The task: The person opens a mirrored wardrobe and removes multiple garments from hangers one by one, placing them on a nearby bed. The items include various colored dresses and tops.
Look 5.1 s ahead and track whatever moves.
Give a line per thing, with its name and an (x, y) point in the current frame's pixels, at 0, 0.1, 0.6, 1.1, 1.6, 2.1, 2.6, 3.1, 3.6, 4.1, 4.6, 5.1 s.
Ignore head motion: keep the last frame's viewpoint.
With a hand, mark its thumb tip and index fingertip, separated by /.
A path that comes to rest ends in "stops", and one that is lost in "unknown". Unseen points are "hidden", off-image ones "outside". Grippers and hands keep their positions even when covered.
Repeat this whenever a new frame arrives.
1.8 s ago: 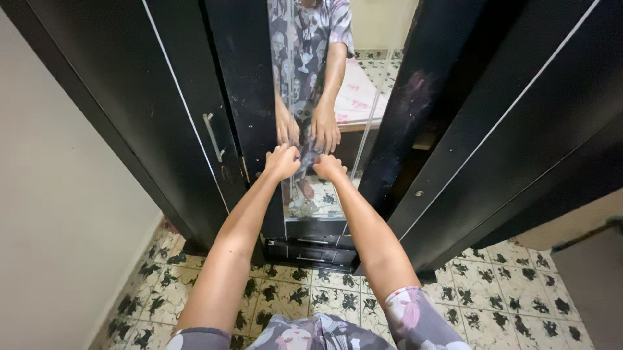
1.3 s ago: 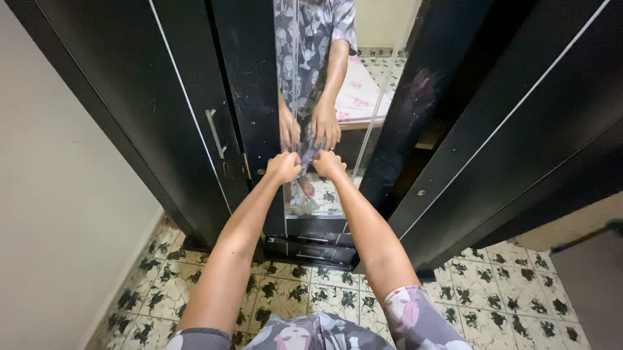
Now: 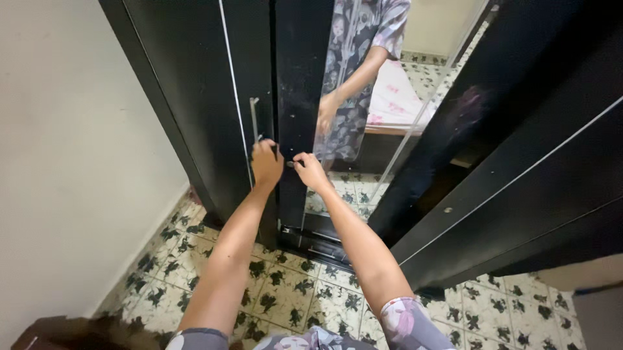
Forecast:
black wardrobe door with metal handle: (222, 126) (222, 126) (173, 108) (142, 135) (98, 143) (55, 133) (44, 121) (56, 121) stops
mirrored wardrobe door: (365, 117) (365, 117) (365, 117) (365, 117) (365, 117) (365, 117) (365, 117) (365, 117) (352, 122) (349, 139) (381, 200) (454, 240)
left hand: (278, 147)/(271, 143) (263, 141)/(252, 130) (255, 133)/(252, 127) (214, 149)/(216, 153) (161, 187)/(129, 174) (34, 198)/(11, 193) outside (117, 155)/(116, 152) (251, 117)/(252, 108) (287, 130)/(293, 135) (283, 219)/(299, 203) (384, 305)/(409, 297)
right hand: (295, 163)/(296, 159) (284, 157)/(284, 151) (254, 132)/(263, 119) (236, 134)/(236, 136) (127, 168)/(137, 171) (62, 192)/(49, 175) outside (103, 150)/(98, 143) (232, 100)/(236, 86) (257, 105)/(277, 102) (284, 186)/(298, 188) (427, 309)/(450, 328)

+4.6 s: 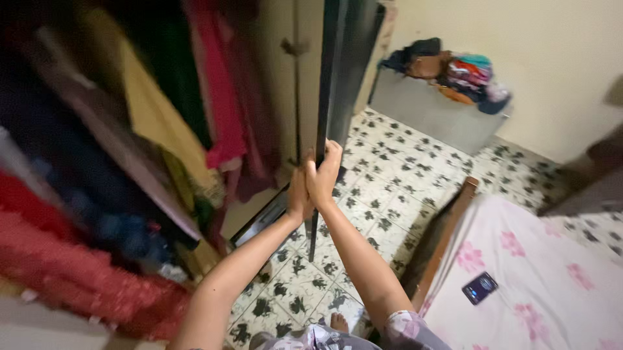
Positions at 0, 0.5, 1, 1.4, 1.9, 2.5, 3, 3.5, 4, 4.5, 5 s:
mirrored wardrobe door: (331, 117) (376, 96) (382, 85) (384, 74) (368, 74) stops
purple top on red hanger: (258, 126) (258, 126) (258, 126) (258, 126) (258, 126) (258, 126) (258, 126) (254, 98) (251, 82) (266, 109) (295, 146)
left hand: (322, 179)/(314, 163) (395, 152)/(398, 134) (408, 122)/(410, 115) (387, 121)/(382, 121) (261, 136)/(260, 133) (213, 104)/(211, 95) (217, 7)/outside (215, 12)/outside (218, 16)/outside (235, 48)/(220, 18) (269, 89)/(257, 65)
right hand: (312, 153)/(324, 140) (417, 120)/(429, 115) (435, 102)/(454, 90) (383, 108)/(386, 87) (261, 132)/(254, 129) (215, 97)/(213, 91) outside outside outside (247, 33)/(251, 31) (305, 108)/(305, 105)

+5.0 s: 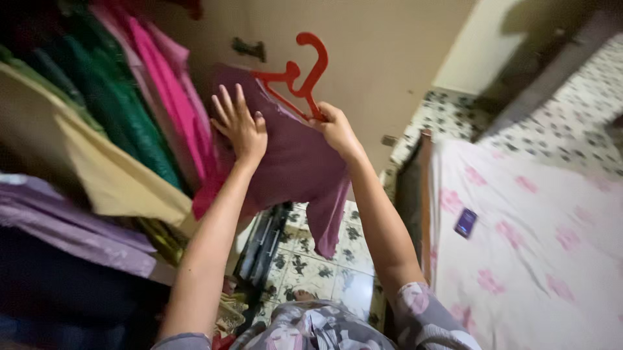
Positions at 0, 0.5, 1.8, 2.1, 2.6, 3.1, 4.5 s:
purple top on red hanger: (287, 160) (392, 228) outside outside outside stops
left hand: (257, 109)/(237, 86) (383, 154)/(382, 128) outside outside outside (432, 235)/(427, 234) (163, 43)/(131, 15)
right hand: (312, 122)/(310, 119) (464, 201)/(462, 196) outside outside outside (431, 230)/(429, 233) outside

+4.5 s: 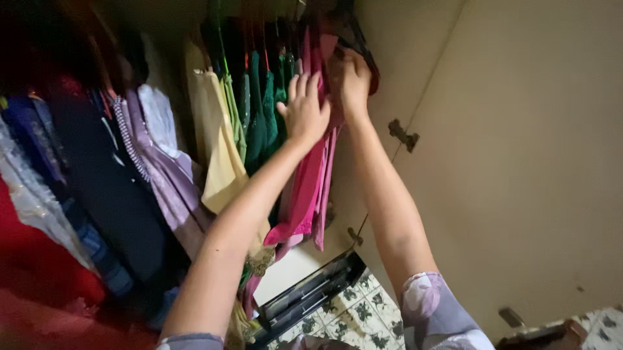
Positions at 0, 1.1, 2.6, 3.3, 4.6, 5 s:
dusty pink embroidered dress on red hanger: (326, 165) (326, 139) outside outside outside outside
left hand: (325, 101)/(314, 74) (310, 102)/(311, 94) (409, 348)/(407, 303) outside unknown
right hand: (350, 59)/(346, 50) (331, 44)/(327, 35) outside unknown

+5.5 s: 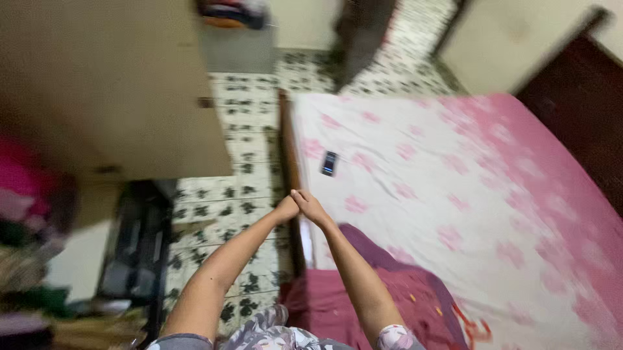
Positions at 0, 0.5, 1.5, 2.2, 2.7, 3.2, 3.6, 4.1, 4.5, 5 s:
magenta lace top on blue hanger: (21, 175) (21, 175) (21, 175) outside outside outside (23, 134) (174, 191) (278, 226) (362, 293)
left hand: (308, 199)/(311, 199) (101, 198)/(104, 193) outside outside outside outside outside (112, 136)/(106, 116) (277, 168)/(273, 164) (408, 254)/(410, 249)
right hand: (293, 192)/(293, 198) (107, 211)/(110, 209) outside outside outside outside outside/(2, 77) (157, 127)/(160, 121) (309, 189)/(312, 179) (419, 289)/(419, 287)

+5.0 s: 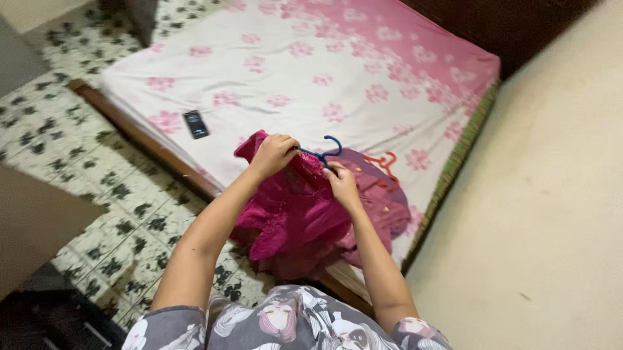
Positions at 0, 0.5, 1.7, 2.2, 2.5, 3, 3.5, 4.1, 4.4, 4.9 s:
magenta lace top on blue hanger: (292, 209) (348, 216) (289, 217) hidden hidden hidden hidden hidden hidden hidden
left hand: (297, 152)/(296, 147) (365, 162)/(370, 154) (106, 247)/(111, 245) outside outside unknown
right hand: (325, 170)/(325, 169) (389, 178)/(388, 174) (83, 241)/(96, 240) outside outside unknown

